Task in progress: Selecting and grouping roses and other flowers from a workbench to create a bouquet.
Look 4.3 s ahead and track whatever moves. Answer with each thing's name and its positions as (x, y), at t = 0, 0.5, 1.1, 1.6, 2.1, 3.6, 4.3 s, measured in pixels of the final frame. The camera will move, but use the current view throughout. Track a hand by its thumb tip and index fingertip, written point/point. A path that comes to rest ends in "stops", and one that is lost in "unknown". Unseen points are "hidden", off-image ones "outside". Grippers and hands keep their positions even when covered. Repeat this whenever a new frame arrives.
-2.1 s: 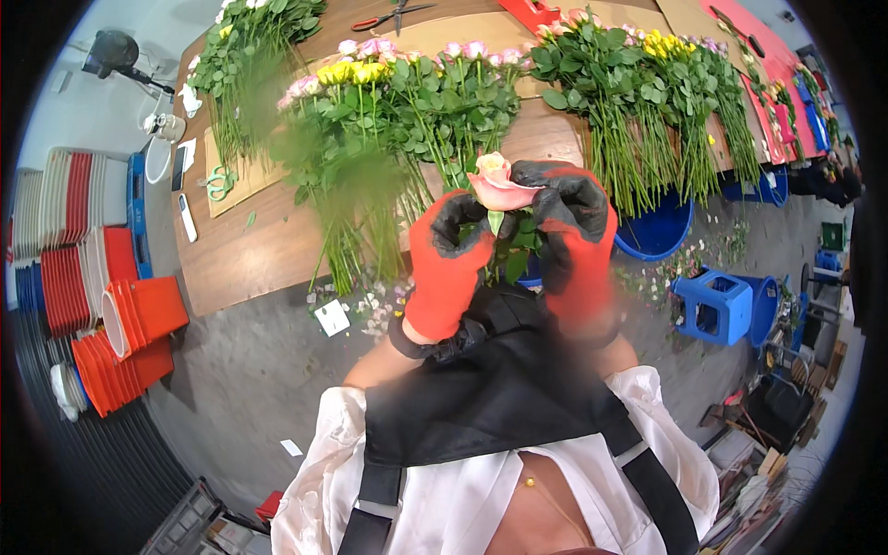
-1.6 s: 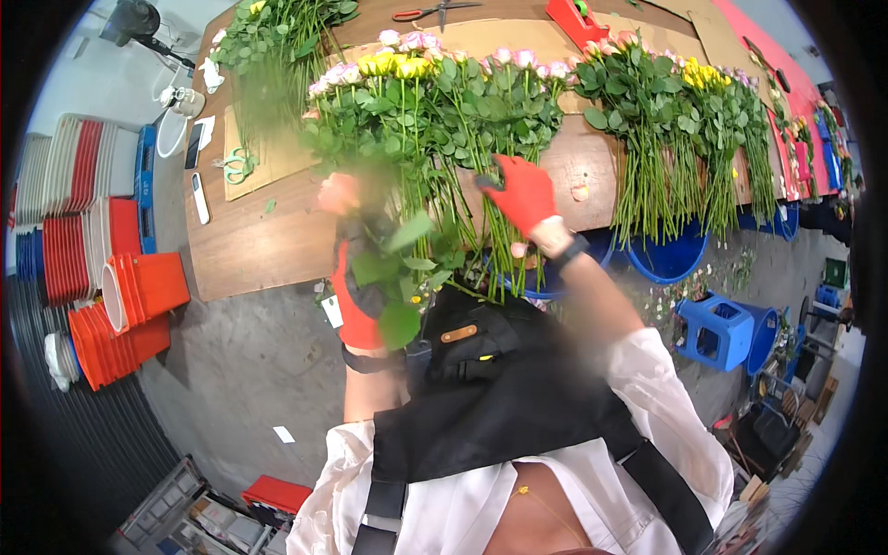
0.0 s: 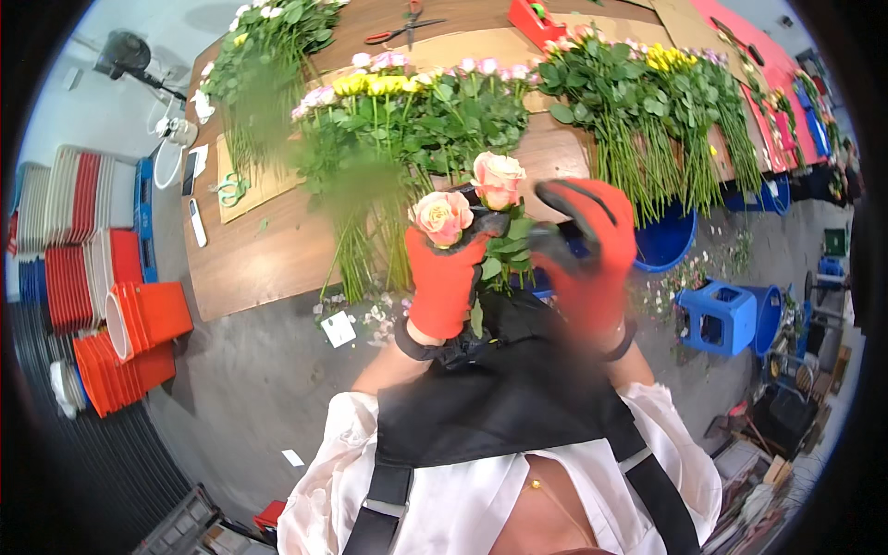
bunch of peach roses: (479, 222) (489, 229) (491, 227) (498, 235) (501, 246) (438, 250) (380, 233)
left hand: (482, 230)/(456, 199) (494, 240)/(469, 208) (498, 247)/(471, 212) (511, 251)/(486, 220) (498, 271)/(487, 210) (425, 237)/(419, 210) (344, 191)/(355, 176)
right hand: (536, 237)/(554, 192) (558, 236)/(577, 209) (536, 249)/(560, 229) (530, 236)/(556, 210) (550, 246)/(569, 197) (563, 205)/(551, 194) (526, 178)/(527, 163)

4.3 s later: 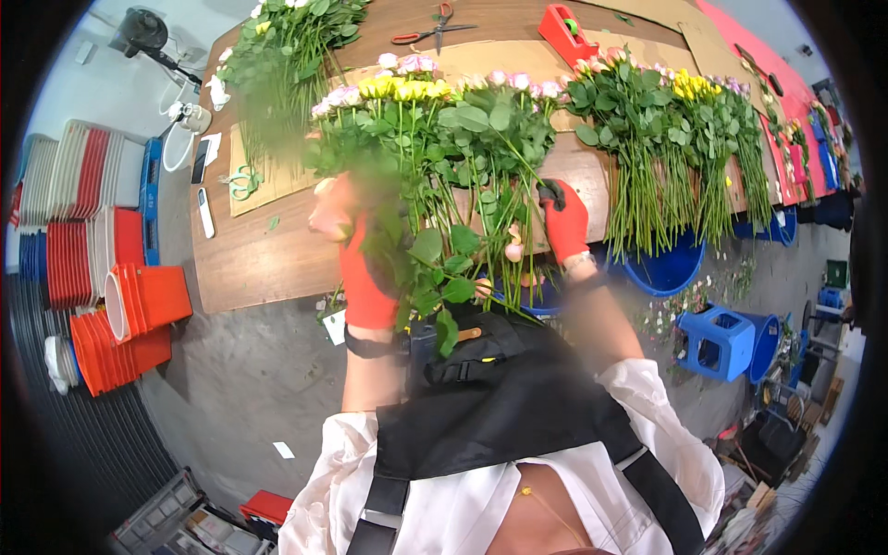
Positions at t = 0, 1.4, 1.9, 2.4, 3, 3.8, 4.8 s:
bunch of peach roses: (405, 253) (531, 266) (537, 270) (539, 282) (520, 270) (509, 268) (468, 265)
left hand: (371, 206)/(382, 191) (529, 275)/(517, 229) (531, 275)/(520, 256) (537, 284)/(519, 240) (529, 280)/(512, 244) (492, 262)/(486, 227) (454, 244)/(456, 224)
right hand: (549, 200)/(551, 185) (559, 278)/(568, 208) (581, 261)/(607, 229) (579, 271)/(604, 248) (628, 317)/(637, 271) (624, 318)/(629, 263) (600, 250)/(589, 223)

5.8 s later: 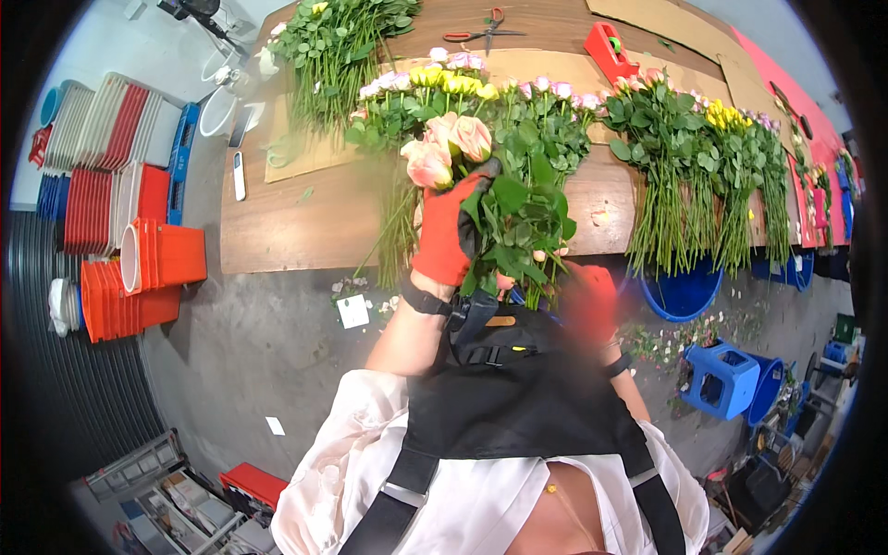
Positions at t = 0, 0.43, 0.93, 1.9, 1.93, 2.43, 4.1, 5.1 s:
bunch of peach roses: (483, 197) (503, 223) (538, 249) (557, 251) (556, 251) (558, 250) (423, 266) (427, 240)
left hand: (484, 200)/(489, 174) (503, 240)/(510, 217) (535, 258)/(518, 203) (538, 268)/(536, 225) (538, 270)/(538, 229) (562, 275)/(543, 228) (404, 235)/(414, 223) (407, 219)/(411, 186)
right hand: (567, 287)/(570, 266) (598, 282)/(601, 243) (584, 250)/(607, 222) (637, 244)/(631, 212) (638, 245)/(631, 212) (670, 264)/(678, 233) (544, 208)/(571, 198) (555, 182)/(559, 174)

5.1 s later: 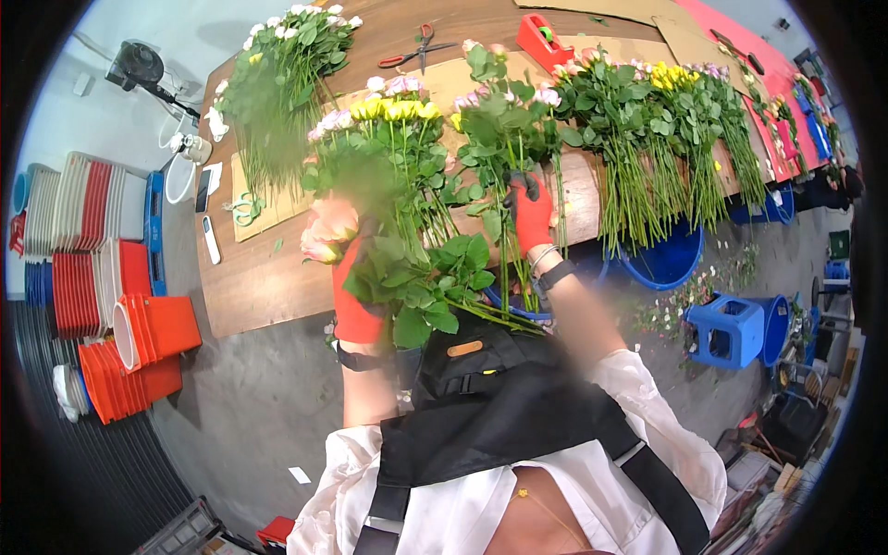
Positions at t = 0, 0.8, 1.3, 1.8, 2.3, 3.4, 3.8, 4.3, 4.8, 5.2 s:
bunch of peach roses: (395, 271) (445, 199) (482, 242) (489, 252) (482, 272) (377, 292) (388, 241) (446, 209) (491, 236) (499, 243)
long-stemmed peach rose: hidden hidden hidden hidden hidden hidden (474, 136) (474, 197) (526, 215) (528, 220)
left hand: (371, 254)/(370, 221) (443, 216)/(432, 174) (471, 266)/(454, 222) (479, 282)/(468, 237) (488, 267)/(475, 221) (352, 278)/(357, 256) (384, 233)/(378, 202) (440, 225)/(440, 199) (496, 246)/(477, 208) (502, 249)/(487, 214)
right hand: (515, 184)/(517, 175) (540, 279)/(538, 254) (569, 252)/(580, 201) (570, 261)/(578, 235) (532, 261)/(537, 216) (503, 203)/(511, 188) (533, 250)/(533, 231) (529, 300)/(530, 277) (532, 242)/(543, 188) (540, 235)/(560, 188)

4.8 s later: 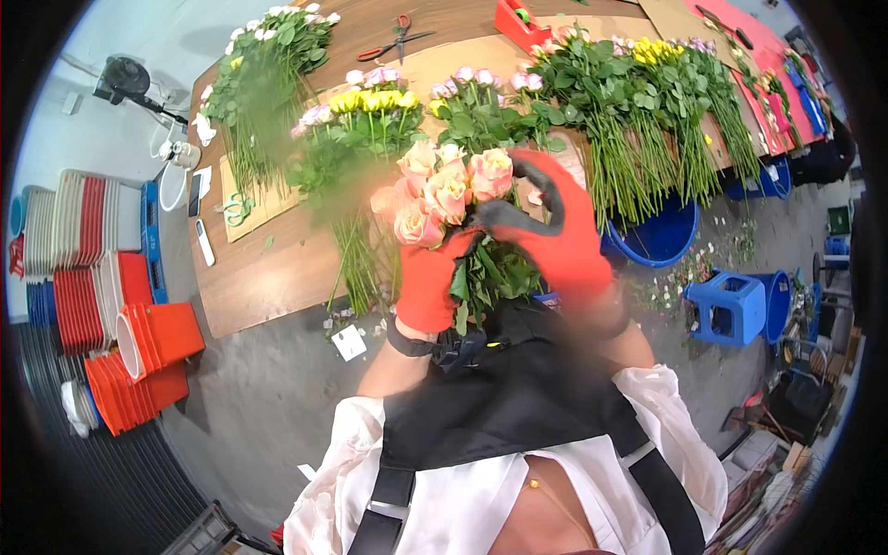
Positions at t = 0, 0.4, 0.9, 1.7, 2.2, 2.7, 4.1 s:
bunch of peach roses: (461, 215) (468, 222) (473, 226) (476, 233) (471, 239) (471, 231) (474, 229)
long-stemmed peach rose: (494, 191) (496, 196) (502, 200) (502, 211) (495, 220) (490, 211) (511, 207)
left hand: (468, 225)/(448, 189) (474, 228)/(458, 195) (473, 221)/(463, 188) (477, 231)/(468, 195) (474, 250)/(466, 211) (471, 232)/(471, 197) (483, 238)/(473, 209)
right hand: (499, 217)/(507, 163) (505, 209)/(522, 161) (542, 200)/(533, 176) (538, 199)/(521, 171) (544, 198)/(531, 192) (547, 198)/(542, 201) (518, 257)/(532, 240)

